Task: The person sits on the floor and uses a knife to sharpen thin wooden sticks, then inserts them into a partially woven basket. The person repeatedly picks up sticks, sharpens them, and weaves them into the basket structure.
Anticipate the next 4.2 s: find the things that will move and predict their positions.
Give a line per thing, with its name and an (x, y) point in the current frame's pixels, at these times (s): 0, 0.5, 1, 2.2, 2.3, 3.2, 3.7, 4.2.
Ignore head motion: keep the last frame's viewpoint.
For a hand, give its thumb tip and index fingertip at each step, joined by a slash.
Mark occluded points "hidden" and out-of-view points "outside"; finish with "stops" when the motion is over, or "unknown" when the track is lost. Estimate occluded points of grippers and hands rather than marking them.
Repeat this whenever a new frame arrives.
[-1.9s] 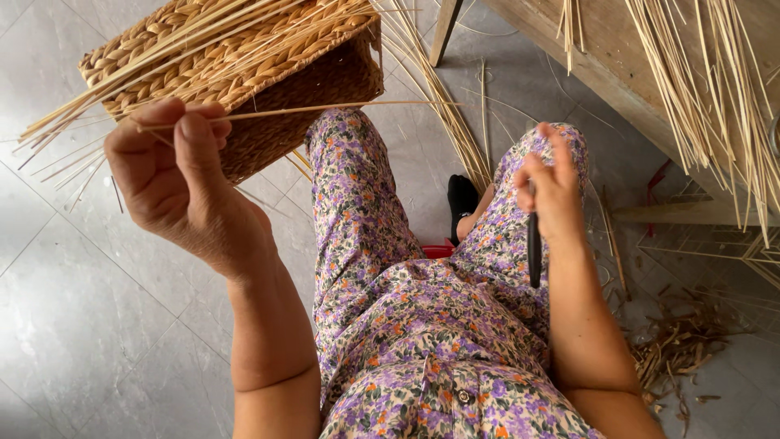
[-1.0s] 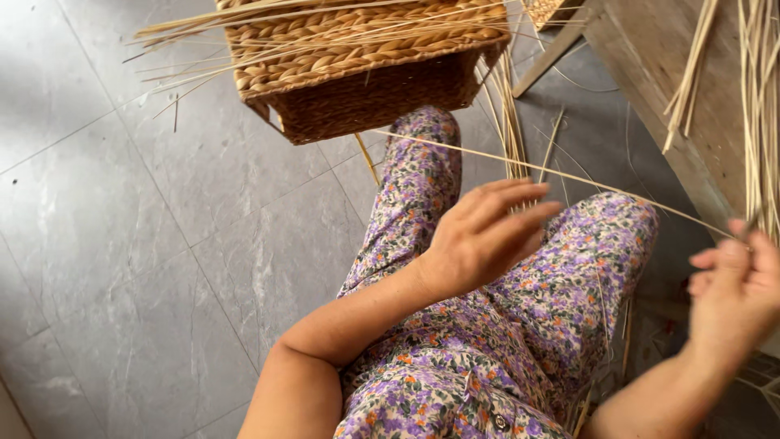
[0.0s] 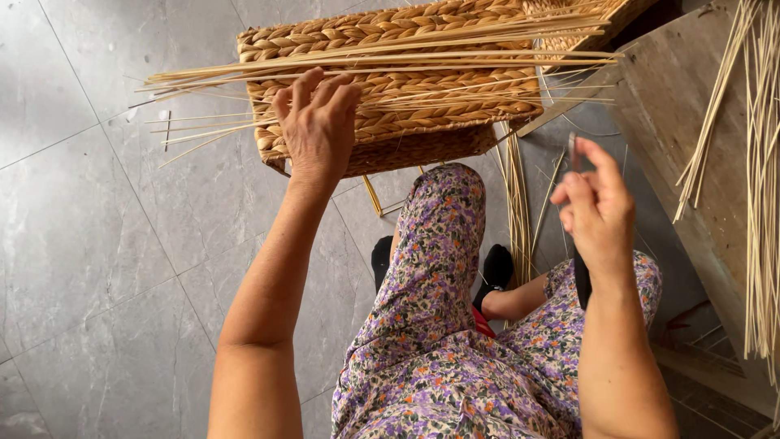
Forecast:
black-handled knife: (578, 219) (470, 95) (471, 89) (637, 86) (640, 134) (681, 411) outside (667, 438)
thin wooden stick: hidden (393, 64) (395, 59) (530, 34) (510, 59) (670, 340) (672, 361) (673, 361)
left hand: (357, 93)/(354, 88) (374, 114)/(366, 98) (372, 112)/(367, 98) (372, 109)/(360, 80) (384, 108)/(364, 64) (632, 329)/(696, 317) (616, 342)/(671, 333) (607, 342)/(674, 339)
right hand: (567, 174)/(579, 141) (428, 78)/(437, 68) (423, 77)/(431, 61) (608, 88)/(600, 85) (608, 129)/(605, 127) (725, 409)/(702, 318) (705, 424)/(671, 347) (702, 422)/(666, 345)

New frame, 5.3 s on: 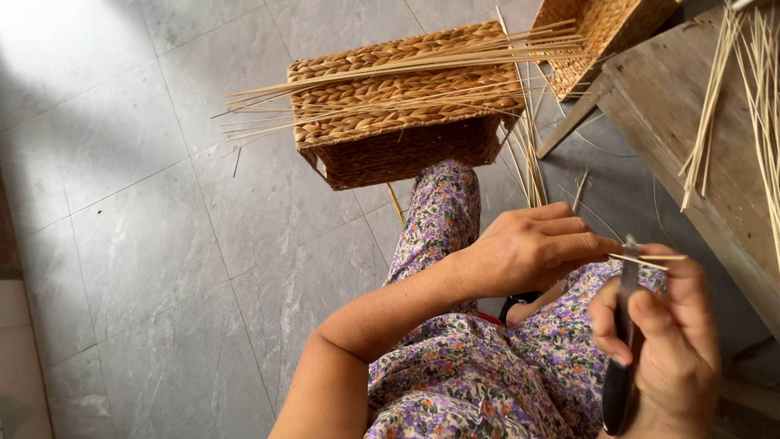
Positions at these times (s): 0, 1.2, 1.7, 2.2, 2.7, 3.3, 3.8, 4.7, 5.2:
black-handled knife: (623, 335) (594, 333) (569, 339) (565, 341) (543, 276) (553, 230) (531, 117) (572, 278) outside
thin wooden stick: (628, 257) (634, 194) (547, 186) (472, 137) (460, 154) (445, 172) (287, 201) (397, 157) outside
left hand: (580, 269)/(614, 250) (579, 237)/(581, 164) (571, 166)/(582, 159) (453, 88)/(460, 90) (458, 127)/(465, 119) (436, 143)/(443, 132) (315, 200)/(317, 190) (370, 130)/(373, 110) (569, 294)/(593, 283)
right hand: (649, 294)/(643, 255) (588, 259)/(578, 240) (549, 266)/(541, 252) (571, 271)/(561, 267) (522, 260)/(520, 256) (528, 216)/(534, 204) (482, 105)/(487, 100) (545, 272)/(540, 265) outside/(779, 401)

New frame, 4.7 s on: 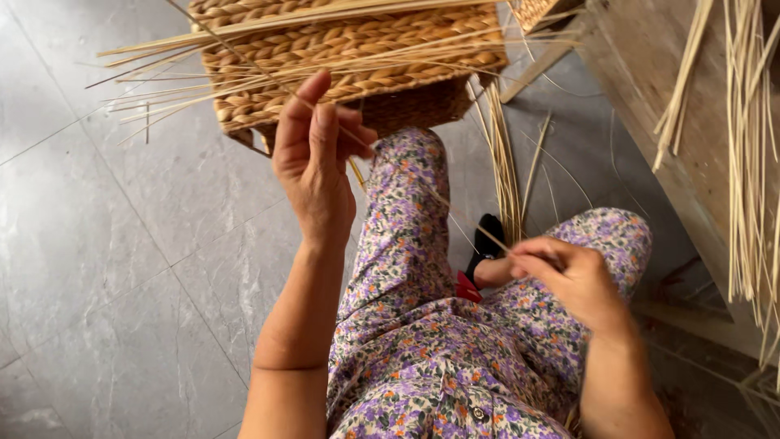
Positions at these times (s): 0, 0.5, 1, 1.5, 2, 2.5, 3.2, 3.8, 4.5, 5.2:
black-handled knife: (555, 262) (757, 393) (586, 338) (574, 339) (603, 373) (595, 372) (594, 371) (594, 367) (584, 360) (589, 358)
thin wooden stick: (360, 143) (761, 325) (588, 256) (579, 304) (604, 292) (596, 289) (596, 283) (586, 282) (577, 285) (584, 281)
left hand: (323, 118)/(324, 85) (559, 291)/(584, 279) (544, 386)/(579, 390) (572, 325)/(591, 315) (583, 299)/(600, 284) (576, 297)/(593, 285) (571, 294)/(593, 281) (567, 287)/(585, 279) (569, 283)/(574, 279) (575, 287)/(584, 274)
right hand: (527, 256)/(521, 248) (726, 354)/(726, 353) (572, 293)/(565, 291) (585, 298)/(555, 269) (630, 345)/(610, 288) (619, 337)/(600, 288) (619, 334)/(599, 286) (616, 331)/(594, 283) (604, 319)/(584, 276) (606, 313)/(585, 275)

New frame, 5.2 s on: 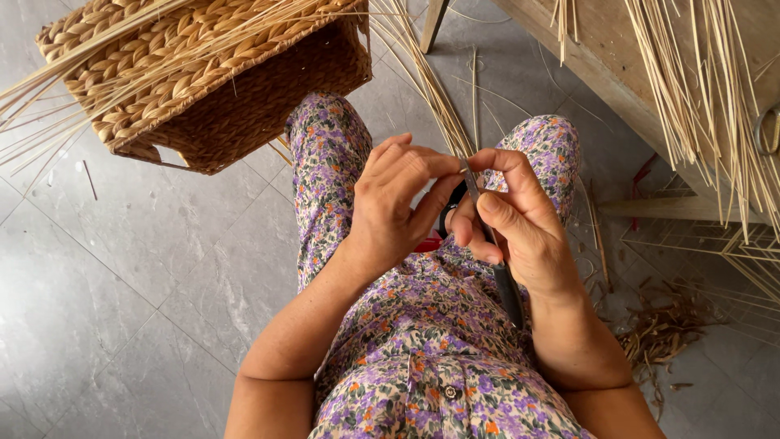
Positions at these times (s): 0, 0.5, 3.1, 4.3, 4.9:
black-handled knife: (492, 244) (488, 243) (379, 94) outside outside
thin wooden stick: (463, 171) (454, 172) (58, 158) (212, 51) hidden
left hand: (458, 179)/(454, 161) (448, 178)/(439, 169) outside (215, 52)/(204, 36) (199, 48)/(190, 35)
right hand: (491, 194)/(471, 167) (482, 196)/(464, 169) (332, 121)/(334, 115) outside outside

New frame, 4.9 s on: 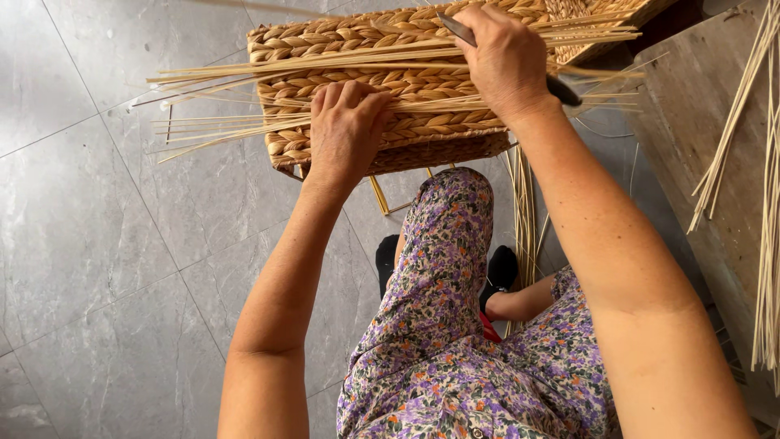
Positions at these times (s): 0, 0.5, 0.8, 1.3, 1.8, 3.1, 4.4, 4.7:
black-handled knife: (508, 59) (543, 146) (563, 197) (596, 279) (547, 289) outside (682, 435) outside
thin wooden stick: (408, 33) (512, 91) (579, 129) (702, 198) (611, 290) (743, 407) (736, 392) (732, 392)
left hand: (389, 110)/(386, 96) (389, 109)/(388, 97) (384, 109)/(385, 96) (499, 165)/(515, 121) (690, 331)/(779, 327) (658, 359)/(709, 348) (656, 348)/(706, 346) (655, 353)/(681, 342)

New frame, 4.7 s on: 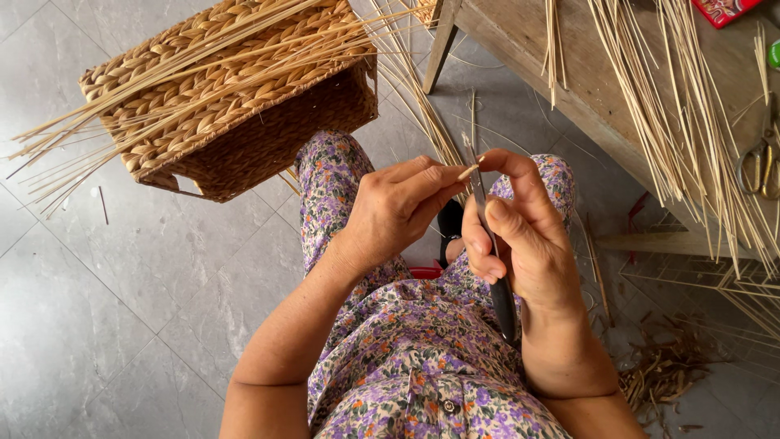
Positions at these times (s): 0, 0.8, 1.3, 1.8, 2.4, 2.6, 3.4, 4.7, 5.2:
black-handled knife: (490, 241) (473, 253) (469, 255) (490, 244) (470, 264) (474, 256) (418, 173) (411, 196) (508, 211)
thin wooden stick: (468, 172) (463, 153) (442, 118) (459, 130) (391, 121) (324, 72) (172, 172) (198, 170) (495, 121)
left hand: (458, 188)/(463, 165) (465, 149)/(459, 140) (436, 127)/(415, 62) (461, 153)/(466, 148) (338, 24)/(356, 40) (218, 6)/(247, 26) (191, 162)/(193, 143) (166, 153)/(163, 126) (446, 237)/(471, 215)
right hand: (499, 201)/(478, 164) (457, 199)/(442, 182) (443, 200)/(434, 190) (464, 182)/(454, 167) (441, 216)/(438, 210) (460, 197)/(453, 198) (396, 165)/(394, 149) (384, 200)/(387, 193) (484, 188)/(472, 192)

